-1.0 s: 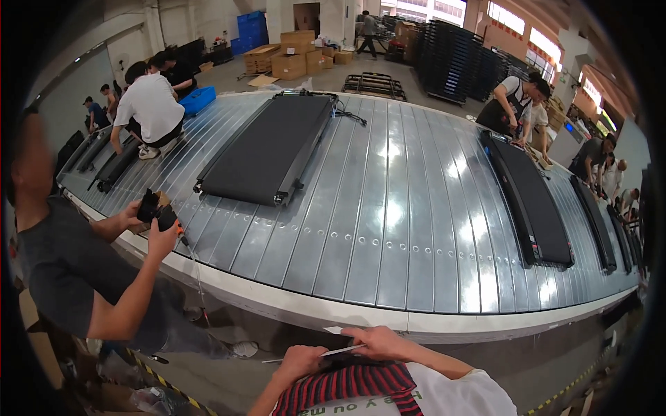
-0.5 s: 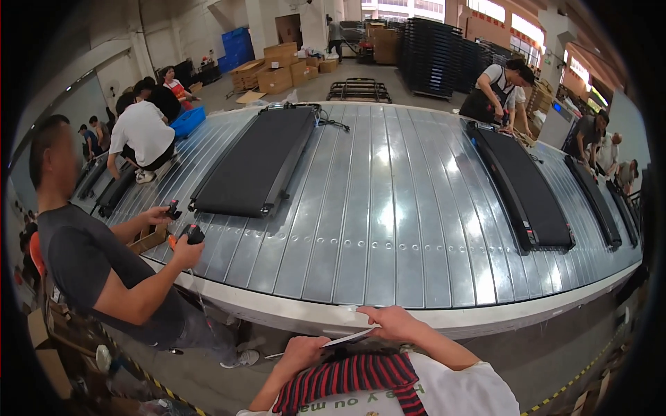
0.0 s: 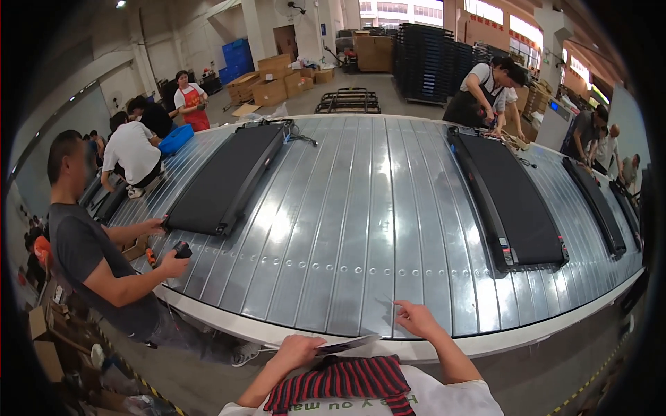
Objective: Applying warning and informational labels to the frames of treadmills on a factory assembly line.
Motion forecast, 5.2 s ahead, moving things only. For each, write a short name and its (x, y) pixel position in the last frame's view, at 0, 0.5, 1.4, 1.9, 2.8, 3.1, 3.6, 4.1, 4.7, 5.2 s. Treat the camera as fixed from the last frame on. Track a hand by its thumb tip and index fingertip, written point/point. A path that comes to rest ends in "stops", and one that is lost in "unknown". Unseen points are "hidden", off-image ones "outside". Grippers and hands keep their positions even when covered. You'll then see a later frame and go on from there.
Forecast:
white sheet of labels: (346, 344) (378, 340) (367, 337) (362, 337) hidden hidden (311, 380) (297, 377) (358, 300) (409, 287)
red and black warning sticker: (384, 303) (428, 295) (396, 302) (386, 311) (391, 308) (373, 314) (330, 344) (342, 328) (292, 368) (354, 334)
left hand: (317, 349)/(324, 345) (363, 344)/(364, 343) (348, 342)/(349, 341) (339, 342)/(341, 339) (325, 344)/(326, 343) (311, 355)/(313, 354) (290, 389)/(292, 386) (280, 386)/(279, 383) (334, 332)/(342, 333) (388, 315)/(396, 311)
right hand: (398, 320)/(396, 304) (433, 295)/(436, 299) (405, 299)/(407, 305) (399, 314)/(394, 315) (400, 310)/(398, 311) (382, 315)/(381, 318) (338, 345)/(341, 350) (350, 332)/(349, 336) (311, 361)/(300, 364) (383, 339)/(364, 333)

